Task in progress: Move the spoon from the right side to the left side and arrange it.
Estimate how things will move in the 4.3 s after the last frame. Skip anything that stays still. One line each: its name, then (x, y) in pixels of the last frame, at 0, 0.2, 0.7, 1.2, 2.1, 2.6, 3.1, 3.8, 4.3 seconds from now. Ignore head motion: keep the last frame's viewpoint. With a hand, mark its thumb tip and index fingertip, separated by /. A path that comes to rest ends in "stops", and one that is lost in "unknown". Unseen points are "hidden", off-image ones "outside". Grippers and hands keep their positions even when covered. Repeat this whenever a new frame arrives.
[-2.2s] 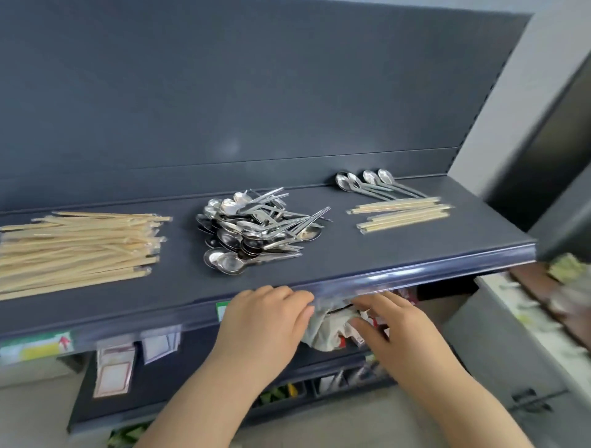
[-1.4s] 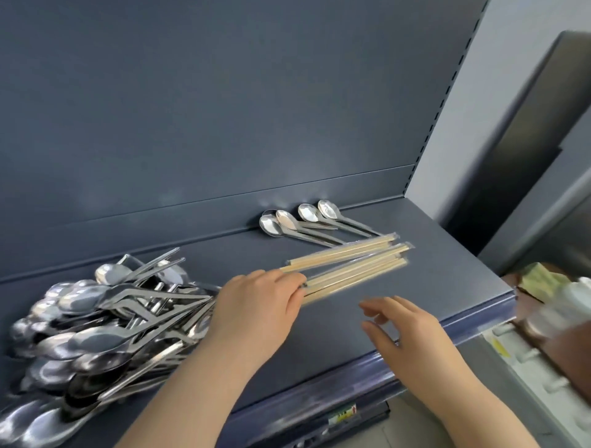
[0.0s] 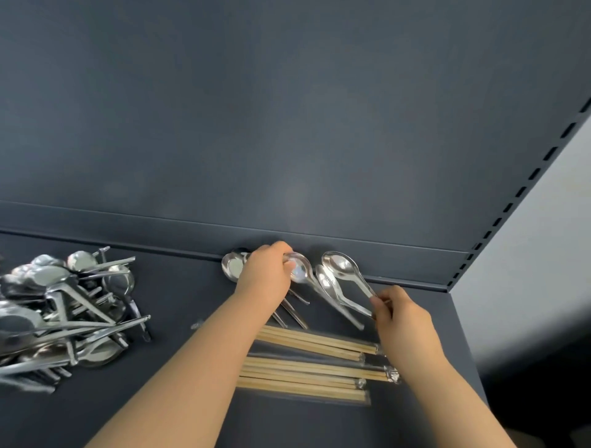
metal spoon: (316, 288) (301, 275) (188, 286) (75, 291) hidden hidden hidden hidden hidden
pair of metal spoons: (346, 282) (348, 271) (249, 265) (112, 280) (40, 307) stops
few wrapped chopsticks: (300, 388) (300, 388) (300, 388) (300, 388) (300, 388) (300, 388) (300, 388) (270, 395) (191, 371)
wrapped wooden chopsticks: (314, 369) (314, 369) (314, 369) (314, 369) (314, 369) (314, 369) (314, 369) (292, 359) (235, 308)
left hand: (289, 258)/(289, 249) (262, 256)/(261, 264) (134, 281)/(147, 268) (22, 275)/(35, 260) outside outside/(18, 371) (163, 394)/(168, 390) (188, 425)/(211, 403) (132, 369)/(135, 363)
right hand: (374, 294)/(376, 302) (375, 280)/(378, 291) (275, 271)/(280, 279) (136, 294)/(136, 305) (65, 318)/(63, 311) (97, 378)/(96, 359) (241, 410)/(245, 386) (287, 352)/(291, 343) (243, 323)/(242, 324)

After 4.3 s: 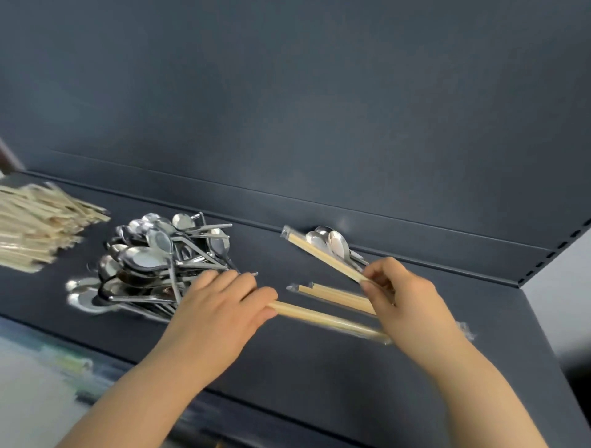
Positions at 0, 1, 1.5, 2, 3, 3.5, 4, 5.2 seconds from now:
few wrapped chopsticks: (309, 316) outside outside hidden hidden hidden hidden hidden
wrapped wooden chopsticks: (346, 269) outside (8, 184) hidden hidden hidden hidden hidden
wrapped wooden chopsticks: (346, 303) (346, 303) (346, 303) (346, 303) (346, 303) (350, 333) (332, 312) outside
wrapped wooden chopsticks: (356, 297) (356, 297) (356, 297) (356, 297) (356, 297) (380, 303) (343, 277) (68, 234)
left hand: (273, 304)/(264, 303) outside outside/(1, 198) (8, 207)/(35, 203) (304, 303)/(317, 297) (300, 325)/(322, 323) (299, 317)/(311, 309) outside/(10, 246)
right hand: (363, 279)/(363, 279) (22, 206)/(9, 194) (25, 191)/(19, 175) (30, 211)/(40, 203) (400, 341)/(396, 325) (411, 314)/(405, 306) (378, 297)/(372, 293) (75, 251)/(65, 242)

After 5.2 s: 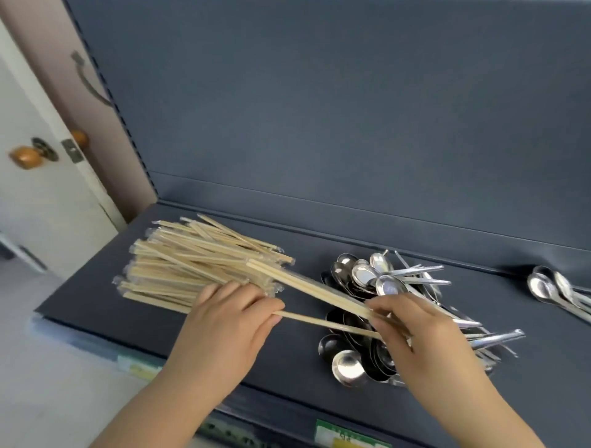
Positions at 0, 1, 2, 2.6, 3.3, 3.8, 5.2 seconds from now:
wrapped wooden chopsticks: (300, 318) (179, 235) hidden hidden hidden hidden hidden
wrapped wooden chopsticks: (332, 297) (195, 231) hidden hidden hidden hidden hidden
metal spoon: (560, 300) (560, 300) (560, 300) (560, 300) (560, 300) (560, 300) outside
pair of metal spoons: (573, 296) (573, 296) (573, 296) (573, 296) (573, 296) (587, 312) outside
left hand: (275, 315)/(280, 315) (163, 265)/(180, 248) (257, 382)/(273, 358) outside/(493, 426) (561, 349)/(534, 333) (578, 341)/(569, 331) (568, 305)/(572, 309)
right hand: (373, 325)/(363, 314) (216, 253)/(214, 240) (340, 417)/(337, 386) outside outside outside outside

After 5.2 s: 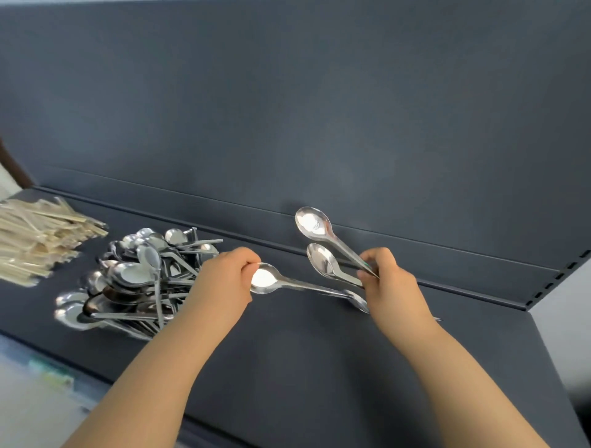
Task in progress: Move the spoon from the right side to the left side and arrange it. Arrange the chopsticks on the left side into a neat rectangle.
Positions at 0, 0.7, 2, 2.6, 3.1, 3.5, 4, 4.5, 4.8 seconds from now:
metal spoon: (291, 284) (147, 256) (153, 279) (153, 279) (153, 279) hidden hidden hidden hidden
pair of metal spoons: (338, 254) (192, 250) (170, 243) stops
metal spoon: (368, 308) (368, 308) (368, 308) (372, 308) (269, 273) (144, 279) (136, 284) stops
left hand: (248, 262)/(259, 266) (113, 227)/(122, 227) (276, 290)/(289, 280) (339, 290)/(347, 288) (235, 259)/(244, 256) (105, 270)/(116, 258) (100, 267)/(120, 249) (23, 296)/(53, 280) outside/(12, 241)
right hand: (363, 269)/(359, 262) (193, 249)/(204, 249) (375, 306)/(371, 284) (395, 313)/(398, 309) (297, 271)/(293, 278) (166, 292)/(169, 288) (156, 292)/(159, 275) (76, 301)/(76, 280) (2, 258)/(13, 238)

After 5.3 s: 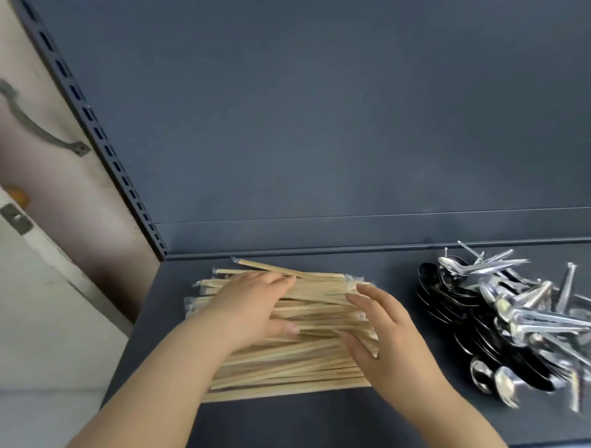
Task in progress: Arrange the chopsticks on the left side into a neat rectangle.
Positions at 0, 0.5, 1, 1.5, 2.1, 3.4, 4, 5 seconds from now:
bundle of wrapped chopsticks: (286, 294) (271, 286) (241, 218) (260, 245) (208, 207) (292, 270) (284, 270) (275, 274)
bundle of wrapped chopsticks: (291, 333) (291, 333) (291, 333) (291, 333) (291, 333) (291, 333) (291, 333) (282, 308)
left hand: (301, 323)/(299, 264) (276, 292)/(280, 272) (274, 248)/(264, 234) (289, 270)/(289, 248) (232, 245)/(221, 243) (292, 271)/(289, 246) (288, 261)/(285, 241) (162, 323)/(174, 296)
right hand: (342, 336)/(344, 297) (352, 287)/(357, 255) (242, 231)/(274, 153) (207, 237)/(218, 173) (273, 210)/(285, 185) (254, 347)/(259, 309) (256, 346)/(258, 300) (279, 327)/(281, 307)

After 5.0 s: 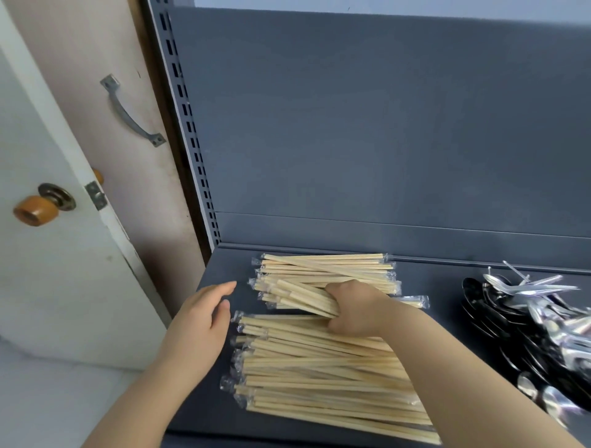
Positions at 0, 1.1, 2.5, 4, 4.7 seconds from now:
bundle of wrapped chopsticks: (325, 270) (325, 270) (325, 270) (328, 283) (328, 286)
bundle of wrapped chopsticks: (332, 301) (409, 243) (351, 251) (342, 243) (341, 245)
left hand: (226, 299)/(236, 277) (392, 244)/(389, 189) (298, 226)/(294, 207) (305, 292)/(310, 244) (309, 294)/(308, 246)
right hand: (327, 319)/(327, 302) (327, 273)/(328, 234) (352, 271)/(344, 250) (357, 306)/(350, 250) (360, 271)/(361, 254)

